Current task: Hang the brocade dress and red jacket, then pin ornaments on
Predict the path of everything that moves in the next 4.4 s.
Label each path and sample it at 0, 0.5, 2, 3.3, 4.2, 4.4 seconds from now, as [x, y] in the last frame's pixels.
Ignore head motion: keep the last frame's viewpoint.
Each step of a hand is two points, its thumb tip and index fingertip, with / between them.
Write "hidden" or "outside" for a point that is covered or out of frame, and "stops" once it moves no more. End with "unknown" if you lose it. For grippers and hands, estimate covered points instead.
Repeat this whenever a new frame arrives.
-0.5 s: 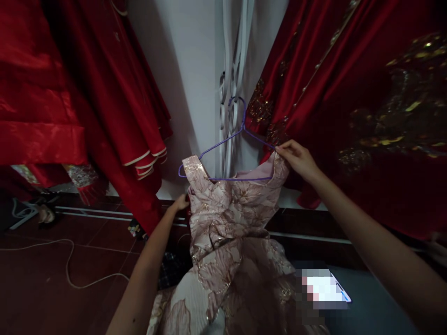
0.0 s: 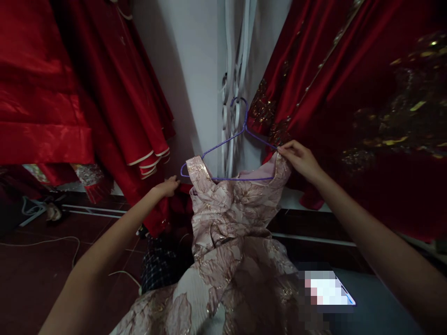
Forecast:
pink brocade dress: [230, 242] [231, 241] [238, 244] [232, 266] stops
red jacket with floral clasps: [179, 203] [177, 190] [196, 181] [244, 173] [235, 165] [236, 172]
purple wire hanger: [242, 141] [242, 139] [238, 141] [239, 129] stops
left hand: [174, 193]/[182, 185] [186, 160]/[186, 161] [218, 149]/[207, 156] [215, 155]/[211, 160] [210, 153]/[208, 151] [232, 180]/[233, 176]
right hand: [278, 150]/[281, 152] [279, 151]/[284, 153] [230, 166]/[227, 169] [314, 143]/[303, 143] [248, 180]/[253, 178] [242, 180]/[243, 177]

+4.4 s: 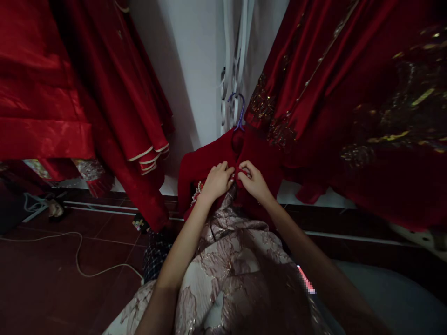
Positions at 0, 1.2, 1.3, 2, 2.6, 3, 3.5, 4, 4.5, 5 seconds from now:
left hand: [230, 176]/[231, 172] [229, 187]/[229, 183] [230, 186]/[229, 183] [230, 184]/[230, 181] [227, 196]/[229, 178] [219, 211]/[219, 183] [225, 207]/[226, 192] [206, 189]/[202, 183] [205, 189]/[206, 181] [205, 186]/[205, 179]
right hand: [240, 176]/[241, 173] [234, 182]/[230, 176] [235, 182]/[230, 175] [233, 183]/[232, 173] [234, 187]/[241, 172] [232, 208]/[232, 186] [239, 190]/[238, 187] [246, 210]/[242, 194] [210, 188]/[216, 177] [208, 184]/[211, 174]

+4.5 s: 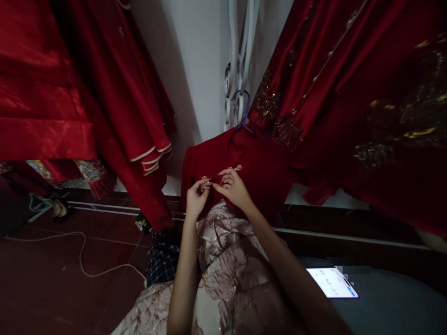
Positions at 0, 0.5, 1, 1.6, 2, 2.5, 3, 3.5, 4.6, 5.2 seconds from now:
left hand: [209, 189]/[210, 181] [208, 186]/[208, 178] [208, 186]/[209, 180] [194, 196]/[201, 188] [203, 211]/[203, 194] [205, 206]/[198, 191] unknown
right hand: [215, 187]/[221, 177] [212, 184]/[215, 173] [212, 184]/[212, 174] [231, 193]/[227, 192] [233, 208]/[228, 206] [235, 206]/[230, 203] [234, 207]/[230, 204] [226, 212]/[228, 205] [227, 209]/[225, 205] [220, 210]/[221, 205]

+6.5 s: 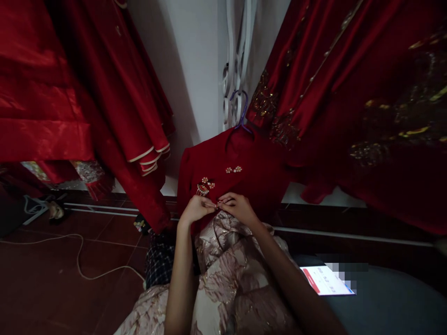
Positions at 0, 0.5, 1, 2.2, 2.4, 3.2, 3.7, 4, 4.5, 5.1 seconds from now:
left hand: [217, 210]/[217, 209] [218, 211]/[219, 209] [216, 209]/[217, 210] [217, 220]/[217, 214] [214, 214]/[214, 210] [221, 209]/[216, 205] [222, 209]/[215, 206] [222, 210]/[218, 198] [206, 184]/[207, 182] [209, 186]/[207, 186]
right hand: [220, 205]/[219, 201] [220, 205]/[219, 201] [219, 207]/[219, 200] [239, 198]/[235, 196] [231, 209]/[227, 207] [222, 209]/[221, 204] [223, 209]/[221, 205] [229, 211]/[229, 208] [231, 213]/[230, 211] [232, 215]/[229, 213]

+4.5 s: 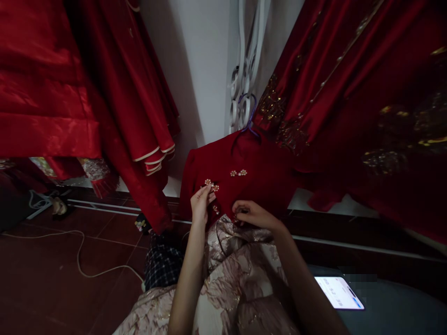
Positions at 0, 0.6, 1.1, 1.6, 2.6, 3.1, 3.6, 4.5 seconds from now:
pink brocade dress: [237, 264] [237, 264] [237, 264] [237, 264] [237, 264] [240, 242] [239, 240] [237, 247]
red jacket with floral clasps: [239, 173] [239, 175] [243, 177] [243, 179] [243, 161] [234, 168] [199, 216] [231, 183]
left hand: [211, 187]/[212, 185] [214, 188]/[212, 188] [241, 175]/[239, 172] [246, 176]/[243, 174] [207, 162]/[207, 140] [188, 165]/[191, 164] [205, 204]/[203, 202] [206, 189]/[198, 193]
right hand: [236, 217]/[234, 215] [236, 220]/[234, 217] [244, 224]/[240, 221] [239, 224]/[235, 218] [255, 153]/[276, 154] [293, 161]/[291, 168] [292, 158]/[287, 157] [294, 187]/[293, 189]

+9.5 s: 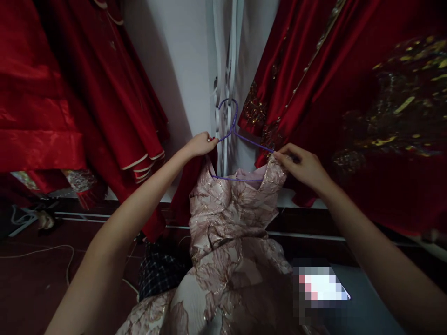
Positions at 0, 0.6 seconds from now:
left hand: [219, 143]/[210, 146] [207, 152]/[205, 152]
right hand: [276, 155]/[277, 158] [242, 154]/[246, 165]

